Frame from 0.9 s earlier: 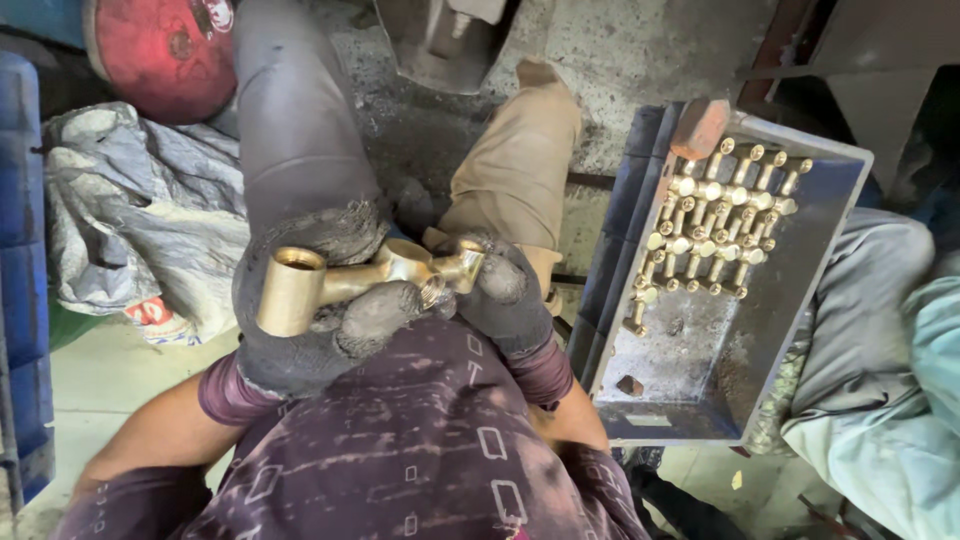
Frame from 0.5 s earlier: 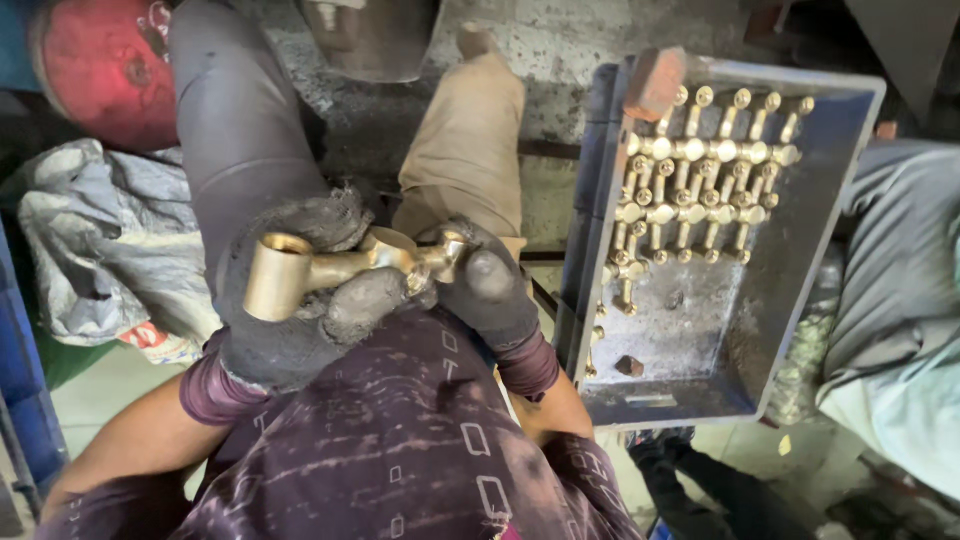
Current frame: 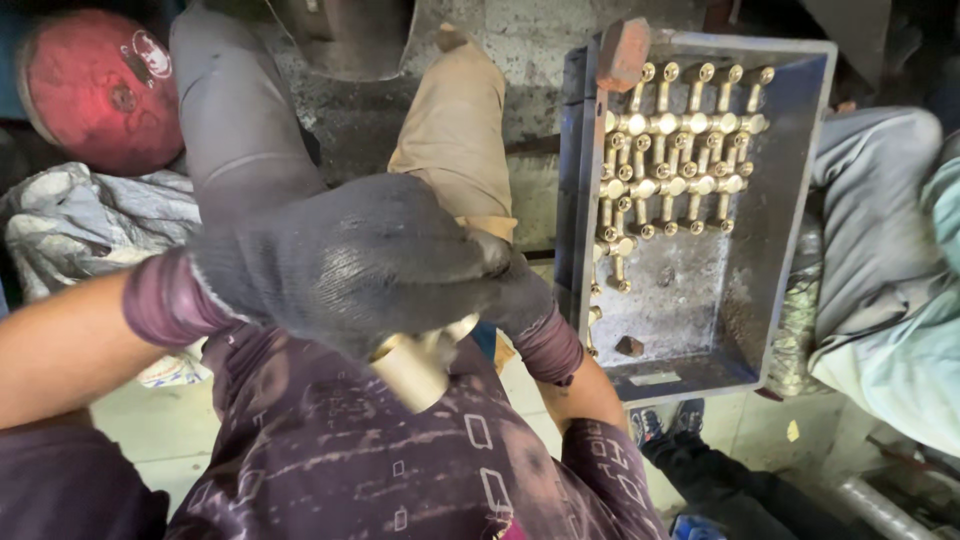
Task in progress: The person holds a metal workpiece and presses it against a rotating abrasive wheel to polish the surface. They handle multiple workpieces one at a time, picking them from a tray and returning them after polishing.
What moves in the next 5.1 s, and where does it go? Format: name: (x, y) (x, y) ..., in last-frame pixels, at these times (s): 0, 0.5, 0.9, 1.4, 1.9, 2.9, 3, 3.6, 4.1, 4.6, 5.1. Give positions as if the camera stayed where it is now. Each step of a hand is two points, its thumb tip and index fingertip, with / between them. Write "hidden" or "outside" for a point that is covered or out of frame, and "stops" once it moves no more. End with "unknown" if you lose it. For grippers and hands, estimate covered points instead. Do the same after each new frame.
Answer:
brass faucet body: (435, 348) (298, 204) (240, 57) (269, 15) (292, 40) (267, 151) (279, 174) (431, 218) (528, 202) (576, 228) (438, 148)
left hand: (423, 357)/(476, 298) (248, 233)/(212, 120) (168, 6)/outside (255, 10)/(251, 9) (277, 56)/(271, 53) (166, 134)/(185, 111) (222, 172)/(215, 146) (348, 241)/(356, 183) (491, 230)/(471, 187) (442, 198)/(453, 171) (353, 189)/(371, 161)
right hand: (460, 274)/(446, 233) (376, 235)/(361, 193) (320, 132)/(312, 129) (292, 71)/(291, 68) (307, 52)/(305, 70) (351, 168)/(325, 187) (371, 181)/(342, 194) (492, 247)/(463, 233) (559, 246)/(592, 207) (587, 259)/(602, 214) (430, 164)/(427, 136)

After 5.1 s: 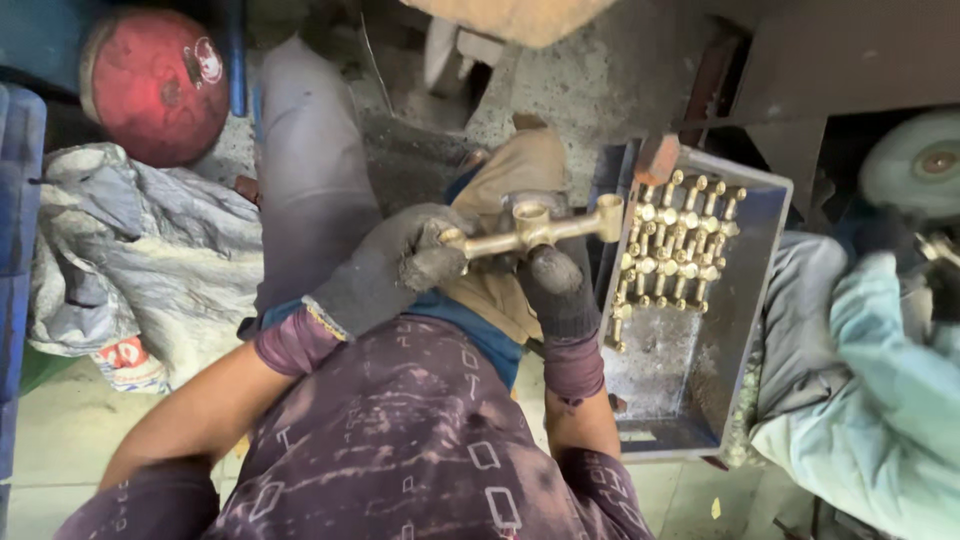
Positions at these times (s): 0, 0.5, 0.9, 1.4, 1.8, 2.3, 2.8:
brass faucet body: (531, 228) (511, 140) (460, 116) (437, 139) (437, 132) (461, 105) (551, 203)
left hand: (455, 253)/(468, 228) (433, 168)/(451, 159) (414, 149)/(428, 127) (421, 166)/(423, 134) (416, 171)/(423, 143) (410, 146)/(401, 117) (484, 205)/(487, 192)
right hand: (517, 238)/(515, 212) (502, 163)/(498, 135) (474, 121)/(490, 88) (477, 140)/(481, 120) (462, 149)/(463, 140) (470, 106)/(458, 110) (544, 243)/(564, 181)

